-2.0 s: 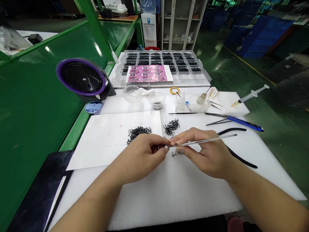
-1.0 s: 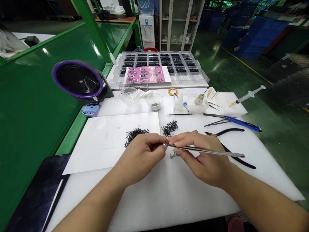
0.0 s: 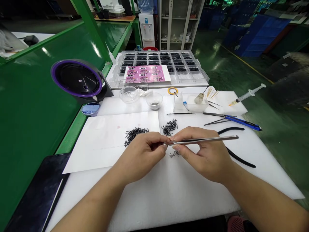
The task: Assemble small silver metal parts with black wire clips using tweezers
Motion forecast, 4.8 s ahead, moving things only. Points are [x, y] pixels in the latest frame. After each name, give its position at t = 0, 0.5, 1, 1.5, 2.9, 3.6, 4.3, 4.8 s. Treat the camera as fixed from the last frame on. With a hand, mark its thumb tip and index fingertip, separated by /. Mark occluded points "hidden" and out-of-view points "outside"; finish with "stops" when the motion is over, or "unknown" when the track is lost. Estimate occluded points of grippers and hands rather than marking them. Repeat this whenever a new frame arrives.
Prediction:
steel tweezers: [204, 140] [171, 179] [161, 187] [159, 189] [217, 148] [212, 146] [209, 146] [184, 138]
small silver metal block: [165, 144] [137, 121] [135, 120] [138, 123] [165, 145] [165, 144] [163, 146] [127, 120]
left hand: [167, 145]/[174, 146] [137, 123]/[146, 120] [135, 124]/[145, 119] [137, 126]/[148, 121] [167, 147]/[175, 145] [166, 148]/[174, 146] [165, 149]/[174, 151] [129, 122]/[137, 119]
right hand: [176, 146]/[174, 142] [153, 181]/[148, 181] [149, 180]/[139, 181] [149, 182]/[138, 184] [179, 152]/[176, 146] [177, 149]/[174, 145] [176, 151]/[173, 145] [163, 144]/[159, 141]

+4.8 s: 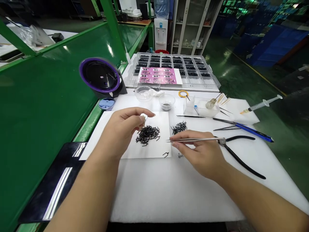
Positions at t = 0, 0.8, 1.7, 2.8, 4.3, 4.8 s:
steel tweezers: [196, 140] [175, 148] [190, 132] [189, 139] [187, 140] [209, 137]
small silver metal block: [143, 117] [152, 122] [151, 122] [157, 126] [159, 128] [168, 133]
left hand: [145, 119]/[153, 117] [152, 125]/[161, 124] [150, 124]/[160, 123] [156, 129]/[165, 129] [160, 130]/[167, 130] [171, 136]/[173, 133]
right hand: [175, 143]/[171, 140] [164, 146]/[158, 145] [173, 139]/[174, 137] [174, 144]/[170, 143] [172, 143]/[168, 142] [186, 139]/[182, 137]

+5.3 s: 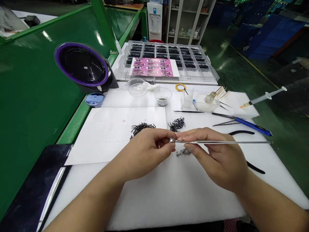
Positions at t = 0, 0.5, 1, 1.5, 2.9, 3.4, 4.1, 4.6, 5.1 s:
steel tweezers: [223, 142] [220, 143] [221, 142] [221, 143] [222, 146] [225, 154] [204, 129] [196, 139] [196, 138]
small silver metal block: [172, 140] [172, 143] [172, 142] [172, 142] [172, 144] [172, 143] [160, 130] [163, 133] [165, 135]
left hand: [175, 144]/[184, 141] [173, 147]/[183, 144] [175, 146]/[183, 144] [175, 146]/[183, 144] [175, 146]/[182, 150] [174, 143]/[182, 148] [163, 132]/[167, 131] [168, 137]/[169, 133] [168, 139]/[171, 136]
right hand: [188, 145]/[183, 142] [187, 147]/[182, 142] [187, 147]/[183, 143] [187, 148]/[182, 143] [187, 151]/[182, 144] [190, 153]/[184, 149] [190, 138]/[187, 137] [186, 150]/[181, 150] [184, 149]/[180, 149]

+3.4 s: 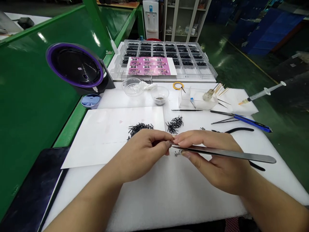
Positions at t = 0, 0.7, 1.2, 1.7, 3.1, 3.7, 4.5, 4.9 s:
steel tweezers: [223, 153] [202, 127] [194, 138] [194, 137] [208, 131] [211, 132] [210, 133] [215, 136]
small silver metal block: [170, 143] [157, 130] [160, 133] [162, 135] [167, 138] [171, 141] stops
left hand: [172, 142]/[180, 148] [160, 132]/[165, 131] [166, 137]/[167, 133] [165, 139]/[169, 136] [173, 142]/[172, 138] [177, 145]/[175, 144] [177, 145]/[176, 143] [177, 144]/[182, 144]
right hand: [188, 153]/[181, 149] [188, 137]/[185, 136] [184, 149]/[179, 149] [183, 148]/[178, 149] [186, 142]/[183, 141] [183, 141]/[182, 138] [183, 141]/[179, 138] [182, 143]/[182, 143]

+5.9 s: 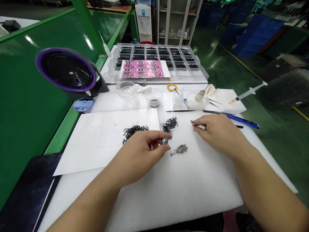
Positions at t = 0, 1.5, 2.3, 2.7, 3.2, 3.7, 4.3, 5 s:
steel tweezers: [200, 126] [183, 149] [192, 132] [207, 132] [209, 141] [207, 141] [201, 140] [219, 120]
small silver metal block: [165, 140] [148, 126] [153, 126] [170, 140] [172, 140] [172, 140] [169, 141] [169, 160]
black wire clip: hidden hidden [172, 132] [173, 132] [172, 134] [172, 134] [170, 134] [195, 111]
left hand: [171, 145]/[171, 139] [158, 130]/[156, 124] [159, 127]/[157, 122] [177, 145]/[175, 137] [177, 145]/[178, 140] [177, 145]/[179, 140] [176, 144]/[178, 140] [168, 163]/[174, 163]
right hand: [195, 127]/[191, 126] [171, 144]/[166, 142] [177, 134]/[170, 131] [180, 133]/[177, 128] [179, 137]/[175, 134] [178, 138]/[174, 135] [175, 138]/[171, 136] [197, 111]/[195, 108]

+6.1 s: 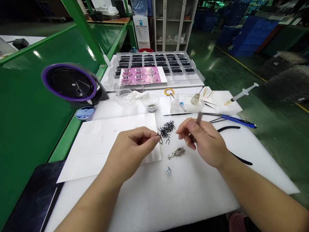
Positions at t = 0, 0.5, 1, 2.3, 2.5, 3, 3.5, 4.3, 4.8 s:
steel tweezers: [197, 127] [192, 124] [199, 126] [182, 142] [182, 142] [182, 142] [201, 138] [198, 144] [203, 137]
small silver metal block: [168, 171] [168, 171] [168, 171] [155, 142] [155, 142] [155, 145] [162, 152] [162, 150] [159, 151]
black wire clip: [159, 135] [152, 134] [140, 137] hidden hidden hidden hidden hidden hidden
left hand: [160, 138]/[157, 144] [151, 136]/[149, 141] [138, 138]/[140, 142] [156, 147]/[159, 141] [156, 146]/[158, 141] [155, 147]/[158, 145] [164, 155]/[167, 159] [163, 153]/[164, 161] [158, 153]/[167, 156]
right hand: [185, 120]/[177, 133] [185, 128]/[189, 135] [183, 137]/[182, 139] [173, 152]/[170, 155] [173, 153]/[169, 155] [173, 153]/[169, 155] [172, 151]/[170, 148] [171, 153]/[168, 149] [174, 149]/[173, 144]

